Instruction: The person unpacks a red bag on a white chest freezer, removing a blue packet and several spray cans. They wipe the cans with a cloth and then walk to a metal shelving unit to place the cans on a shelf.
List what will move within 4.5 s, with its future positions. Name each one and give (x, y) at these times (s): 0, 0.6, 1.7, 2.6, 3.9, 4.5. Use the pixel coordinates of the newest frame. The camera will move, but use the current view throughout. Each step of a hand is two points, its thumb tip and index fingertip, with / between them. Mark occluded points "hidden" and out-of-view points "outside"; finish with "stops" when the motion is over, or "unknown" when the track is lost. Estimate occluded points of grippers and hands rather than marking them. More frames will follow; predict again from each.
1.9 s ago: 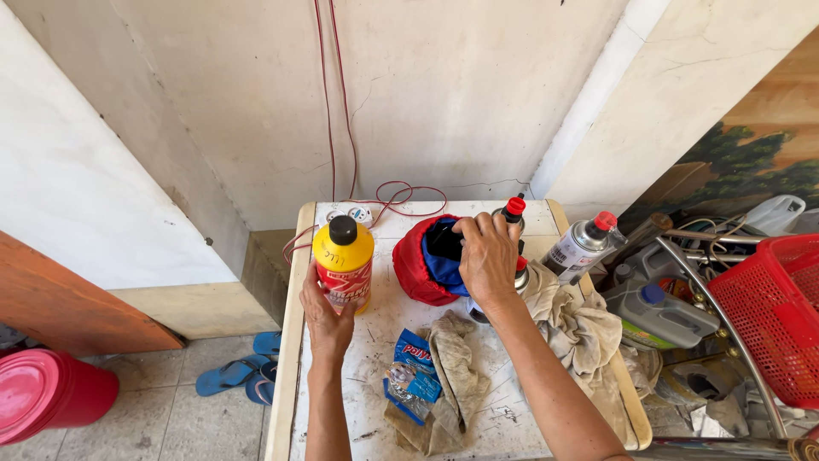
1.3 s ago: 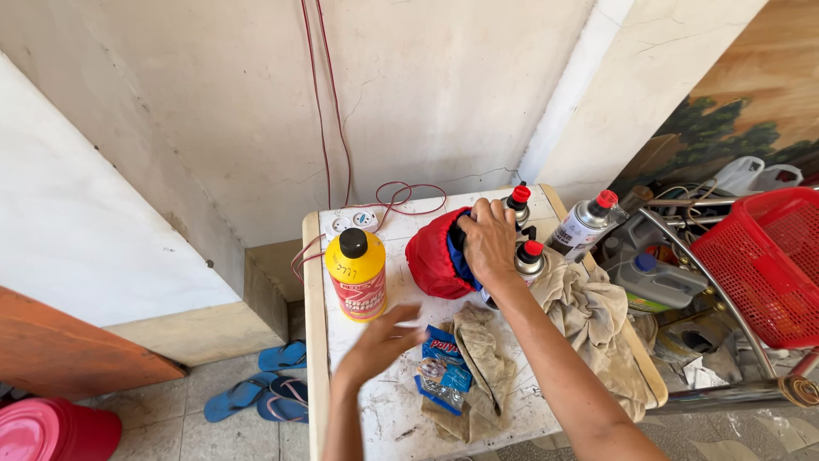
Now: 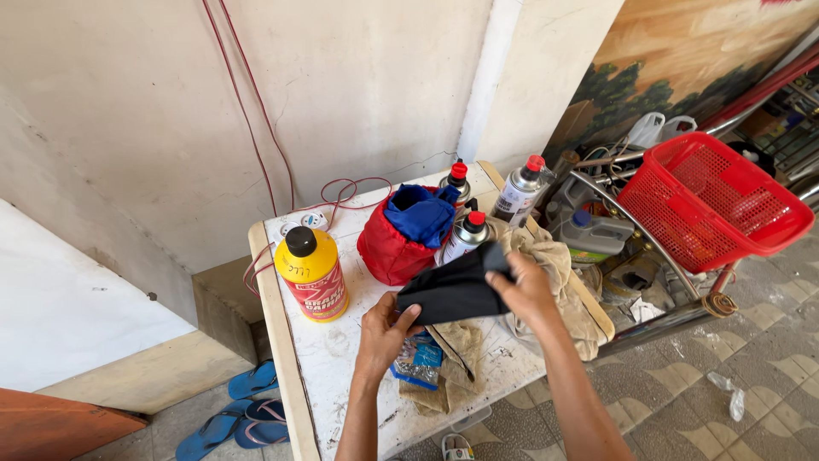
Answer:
red bag with blue lining: (402, 236) (402, 236) (399, 242) (396, 249) (414, 251) (419, 213)
black fabric pouch: (454, 288) (430, 329) (434, 338) stops
black fabric pouch: hidden hidden hidden (469, 224) (464, 313) (464, 313)
left hand: (418, 305)/(412, 306) (396, 322)/(380, 317) (393, 277)/(374, 239) (386, 267)/(371, 247) (389, 267)/(370, 255) (401, 258)/(374, 239)
right hand: (487, 277)/(491, 270) (417, 261)/(419, 229) (417, 235)/(422, 224) (501, 213)/(505, 201) (448, 267)/(469, 203) (443, 238)/(458, 200)

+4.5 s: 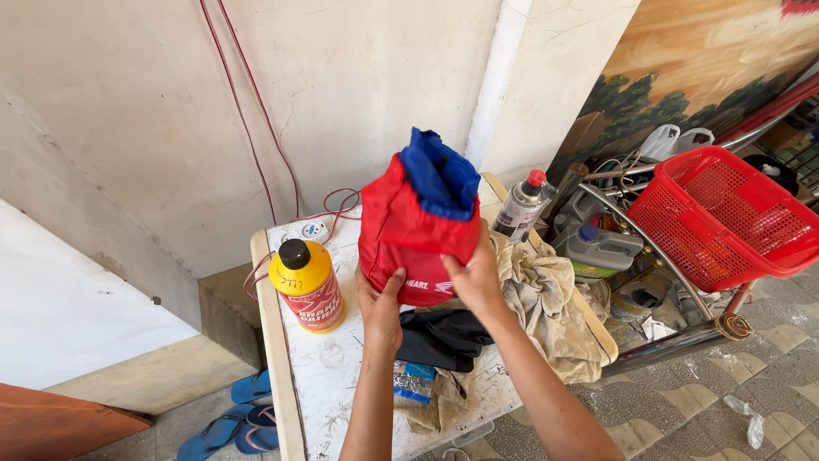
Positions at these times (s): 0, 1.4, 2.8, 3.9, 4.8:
red bag with blue lining: (420, 224) (388, 248) stops
black fabric pouch: (450, 328) (434, 331) (444, 326) (442, 332) (420, 348)
left hand: (400, 269)/(374, 250) (408, 312)/(406, 293) (423, 318)/(416, 306) (403, 327)/(397, 326) (381, 339)/(377, 334)
right hand: (441, 251)/(457, 212) (448, 312)/(444, 304) (465, 317)/(464, 310) (460, 325)/(446, 284) (458, 315)/(458, 307)

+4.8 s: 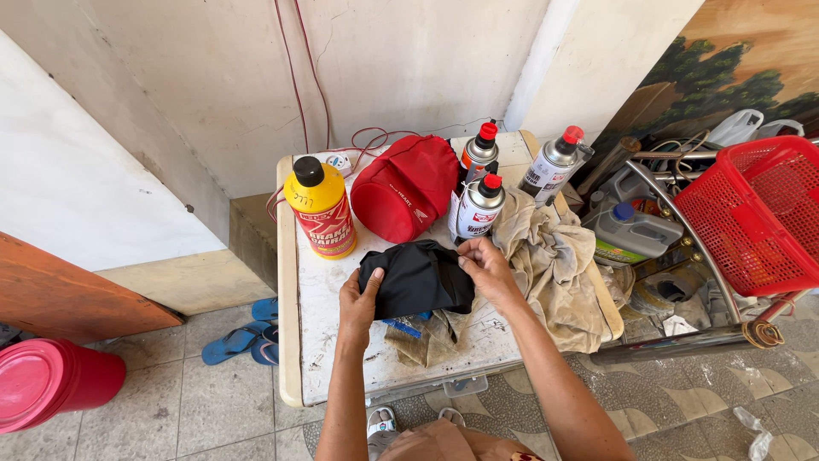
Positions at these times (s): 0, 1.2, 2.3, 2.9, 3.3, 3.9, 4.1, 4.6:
black-handled screwdriver: hidden hidden (456, 262) (460, 256) (446, 258) (442, 268) (432, 277) hidden
left hand: (380, 268)/(380, 265) (383, 274)/(372, 270) (354, 268)/(363, 274) (367, 268)/(367, 264) (386, 272)/(385, 255) (408, 257)/(421, 252) (411, 257)/(425, 252) (404, 255)/(420, 246)
right hand: (460, 261)/(461, 253) (429, 280)/(425, 269) (487, 258)/(483, 256) (489, 248)/(484, 246) (476, 250)/(473, 249) (465, 256)/(464, 254) (445, 264)/(452, 264) (460, 270)/(461, 264)

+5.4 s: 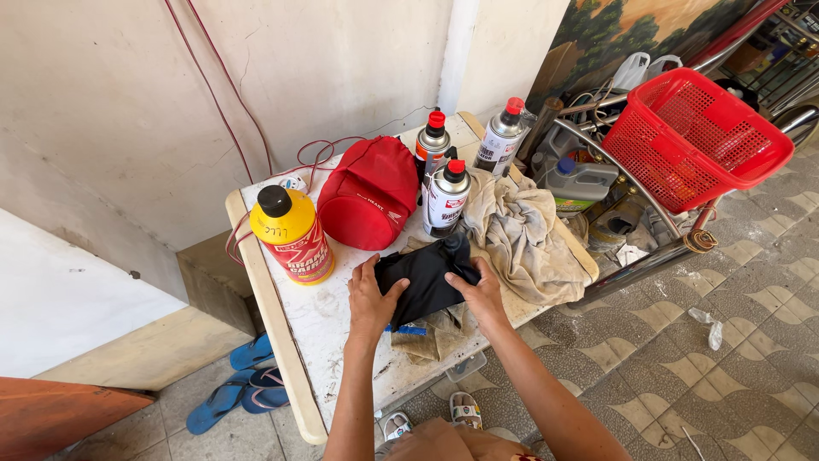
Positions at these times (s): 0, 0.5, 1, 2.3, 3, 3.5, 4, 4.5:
black fabric pouch: (424, 277) (414, 276) (410, 238) (395, 192) stops
blue plastic packet: (409, 329) (409, 329) (409, 329) (409, 329) (398, 296) (449, 279) (547, 244) (640, 211)
left hand: (406, 284)/(374, 256) (402, 284)/(374, 258) (402, 250)/(389, 239) (386, 226)/(383, 205) (389, 273)/(381, 272) (426, 250)/(424, 249) (522, 246)/(519, 246) (613, 208)/(609, 202)
right hand: (448, 276)/(458, 267) (437, 258)/(442, 241) (423, 209)/(439, 174) (402, 215)/(398, 201) (428, 271)/(421, 264) (459, 258)/(464, 255) (570, 234)/(567, 228) (655, 216)/(659, 204)

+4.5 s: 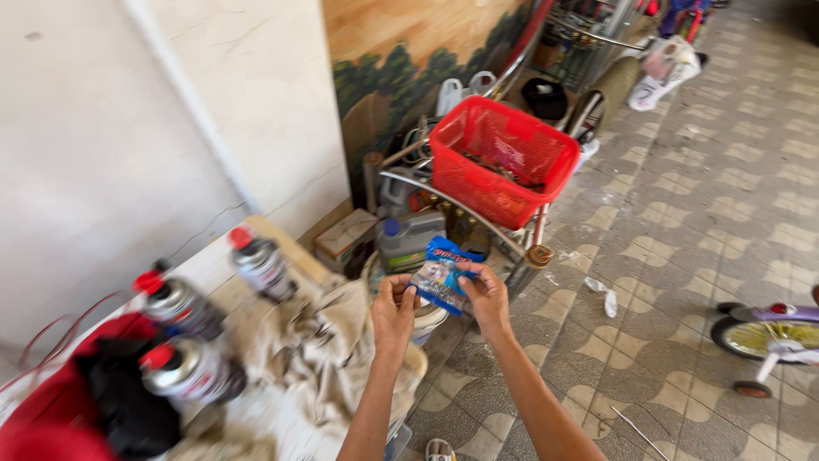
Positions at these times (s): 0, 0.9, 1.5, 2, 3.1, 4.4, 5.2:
blue plastic packet: (445, 275) (514, 170) stops
orange and black spray can: (179, 305) (179, 305) (179, 305) (179, 305) (182, 297) (290, 345) (301, 332)
large light beige rag: (322, 356) (322, 356) (322, 356) (322, 356) (322, 356) (322, 356) (353, 327)
left hand: (413, 287)/(409, 280) (511, 213)/(499, 186) (402, 268)/(393, 238) (243, 386)/(225, 376) (115, 404)/(117, 384) (320, 398)/(288, 329) (338, 348)/(297, 327)
right hand: (459, 278)/(459, 264) (523, 207)/(536, 190) (402, 251)/(397, 247) (296, 319)/(289, 315) (178, 314)/(189, 268) (319, 286)/(278, 291) (360, 298)/(361, 285)

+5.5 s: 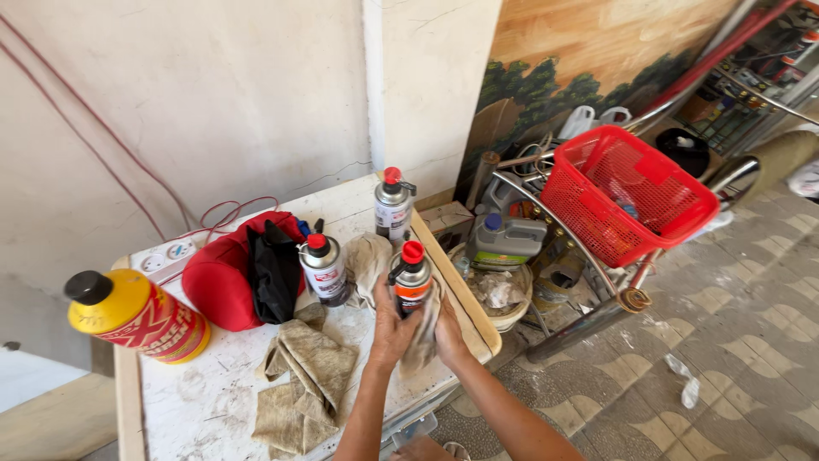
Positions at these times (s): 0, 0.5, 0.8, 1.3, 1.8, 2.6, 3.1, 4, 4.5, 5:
orange and black spray can: (411, 282) (371, 309) (289, 345) (226, 364) (238, 348) (296, 340) (230, 342) (215, 349) (179, 381) (187, 378)
large light beige rag: (416, 314) (401, 312) (390, 307) stops
stained khaki rag: (302, 384) (302, 384) (336, 391) (284, 367) (257, 352) (326, 408) (310, 374) stops
left hand: (423, 311)/(393, 265) (400, 331)/(364, 291) (330, 360)/(298, 336) (267, 372)/(232, 345) (266, 367)/(248, 335) (276, 380)/(278, 321) (268, 339)/(224, 314) (264, 339)/(199, 333) (230, 355)/(153, 385) (235, 355)/(162, 384)
right hand: (437, 292)/(431, 280) (416, 302)/(410, 278) (343, 356)/(341, 345) (297, 345)/(293, 339) (263, 343)/(260, 297) (328, 326)/(317, 341) (331, 312)/(315, 318) (334, 327)/(341, 322) (319, 293)/(356, 244) (326, 306)/(339, 251)

